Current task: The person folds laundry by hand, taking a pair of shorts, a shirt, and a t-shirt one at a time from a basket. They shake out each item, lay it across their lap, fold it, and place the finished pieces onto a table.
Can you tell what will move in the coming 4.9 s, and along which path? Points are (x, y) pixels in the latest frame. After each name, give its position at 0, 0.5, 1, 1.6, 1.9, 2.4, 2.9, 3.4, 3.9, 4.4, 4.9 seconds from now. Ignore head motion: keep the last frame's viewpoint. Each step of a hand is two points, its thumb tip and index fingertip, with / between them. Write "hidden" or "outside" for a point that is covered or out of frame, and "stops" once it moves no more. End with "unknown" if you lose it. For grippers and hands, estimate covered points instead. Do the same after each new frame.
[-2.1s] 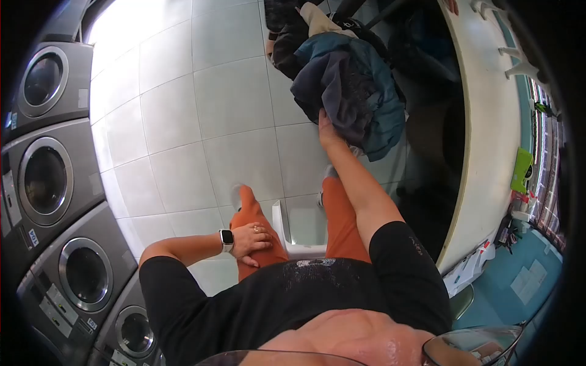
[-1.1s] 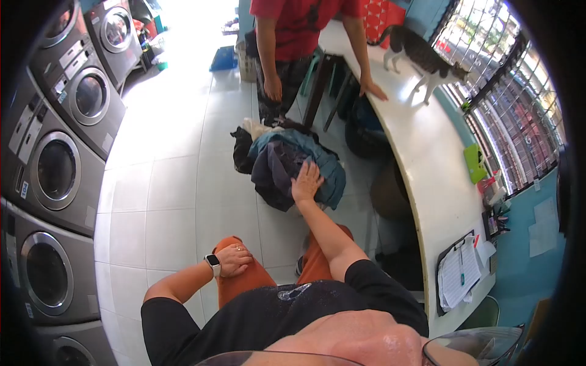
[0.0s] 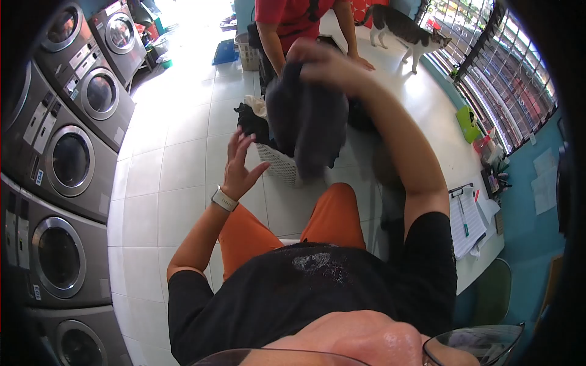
gray-purple shorts: (309, 117) (301, 221) (218, 201) (200, 253) (239, 224) (286, 157) (290, 140) (255, 128) (221, 140) (263, 128) (274, 127)
left hand: (269, 160)/(256, 138) (307, 214)/(314, 208) (110, 245)/(74, 222) outside (173, 135)/(146, 111) (285, 128)/(283, 98) (222, 108)/(226, 102) (194, 76)/(203, 73) (201, 44)/(217, 41) (173, 119)/(178, 113) (204, 115)/(204, 111)
right hand: (304, 76)/(293, 65) (440, 110)/(446, 105) (502, 328)/(507, 353) unknown

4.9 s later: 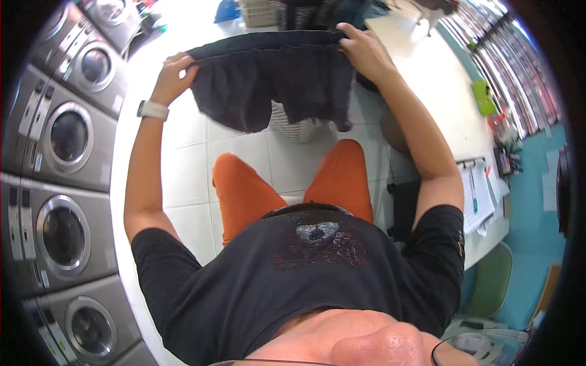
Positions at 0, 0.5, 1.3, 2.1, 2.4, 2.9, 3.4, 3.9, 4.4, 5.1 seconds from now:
gray-purple shorts: (273, 75) (296, 92) (278, 82) (275, 82) (276, 104) (314, 89) (281, 108) (270, 97) (269, 101) (264, 108)
left hand: (196, 67)/(195, 62) (186, 90)/(193, 88) (272, 22)/(273, 10) (208, 21)/(216, 16) (189, 22)/(198, 17) (289, 99)/(296, 86) (272, 69)/(272, 63) (270, 60)/(271, 53) (264, 47)/(264, 41) (232, 59)/(233, 52)
right hand: (344, 48)/(345, 44) (372, 39)/(369, 33) (323, 56)/(322, 35) (316, 80)/(313, 64) (306, 85)/(285, 73) (317, 53)/(312, 47) (374, 96)/(379, 84) (307, 116)/(313, 107) (294, 117)/(295, 112) (305, 113)/(298, 112)

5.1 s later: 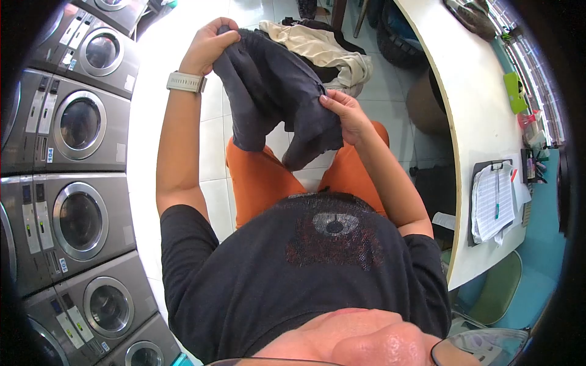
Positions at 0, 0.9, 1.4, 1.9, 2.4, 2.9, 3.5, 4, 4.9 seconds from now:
gray-purple shorts: (277, 91) (290, 101) (325, 111) (327, 123) (328, 102) (327, 129) (349, 124) (308, 87) (304, 106)
left hand: (237, 37)/(238, 29) (253, 60)/(260, 49) (337, 131)/(324, 91) (326, 77)/(315, 66) (324, 69)/(313, 56) (328, 110)/(326, 91) (343, 91)/(357, 42) (315, 52)/(315, 29) (246, 73)/(248, 54)
right hand: (324, 97)/(316, 96) (325, 82)/(312, 85) (344, 75)/(335, 72) (346, 90)/(347, 80) (356, 87)/(360, 75) (341, 117)/(332, 90) (342, 89)/(331, 65) (370, 103)/(362, 115) (395, 105)/(381, 99)

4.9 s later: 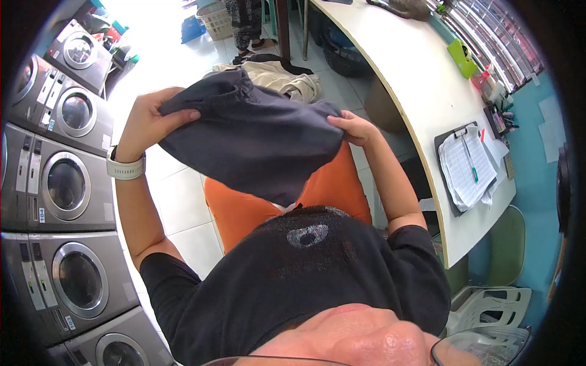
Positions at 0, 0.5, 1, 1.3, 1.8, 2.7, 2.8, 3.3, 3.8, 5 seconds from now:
gray-purple shorts: (252, 133) (280, 90) (279, 174) (282, 170) (281, 171) (282, 174) (286, 172) (284, 168) stops
left hand: (194, 116)/(194, 100) (188, 113)/(190, 96) (212, 170)/(216, 166) (225, 161)/(209, 166) (224, 165)/(215, 161) (223, 168)/(217, 165) (225, 165)/(220, 161) (215, 154)/(213, 151) (325, 207)/(334, 201) (286, 182)/(279, 179)
right hand: (337, 109)/(325, 109) (380, 74)/(364, 73) (341, 195)/(354, 197) (308, 146)/(311, 134) (346, 164)/(346, 169) (343, 180)/(344, 176) (349, 170)/(347, 167) (357, 192)/(354, 179) (352, 179)/(347, 176) (330, 167)/(329, 163)

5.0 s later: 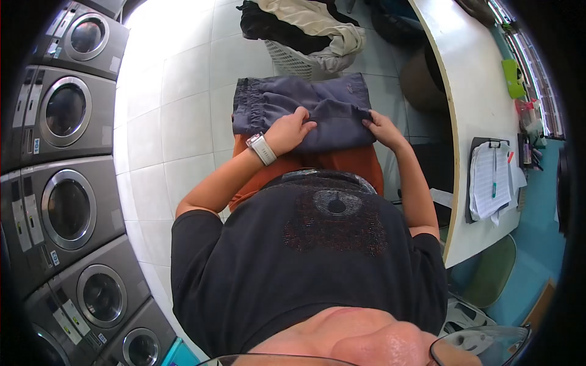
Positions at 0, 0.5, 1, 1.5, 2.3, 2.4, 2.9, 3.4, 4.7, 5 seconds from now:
gray-purple shorts: (307, 110) (306, 105) (310, 101) (364, 103) (375, 69) (393, 46) (461, 51) (463, 46) stops
cream shirt: (316, 20) (316, 20) (316, 20) (316, 20) (316, 20) (316, 20) (316, 20) (316, 20) outside (332, 14)
left hand: (313, 124)/(305, 118) (255, 92)/(244, 86) (257, 91)/(259, 87) (355, 123)/(361, 101) (345, 123)/(335, 81) (340, 120)/(328, 78) (323, 86)/(325, 72) (362, 5)/(361, 8) (295, 19)/(274, 2) (289, 13)/outside
right hand: (362, 121)/(360, 117) (365, 107)/(368, 102) (313, 152)/(316, 118) (335, 158)/(342, 134) (400, 64)/(405, 53) (430, 43)/(430, 34) (482, 74)/(495, 90) (374, 64)/(385, 51) unknown

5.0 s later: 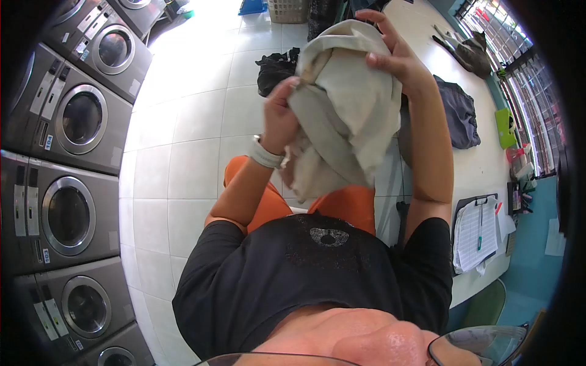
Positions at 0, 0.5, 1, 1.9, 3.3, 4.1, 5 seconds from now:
cream shirt: (341, 110) (323, 115) (333, 153) (294, 121) (266, 171) (303, 181) (308, 179)
left hand: (304, 99)/(304, 82) (260, 102)/(264, 87) (322, 127)/(330, 122) (310, 206)/(316, 197) unknown
right hand: (368, 50)/(359, 30) (387, 33)/(373, 33) (358, 65)/(366, 59) (269, 96)/(262, 97) (318, 205)/(310, 198) (397, 139)/(393, 127) (440, 133)/(438, 114)

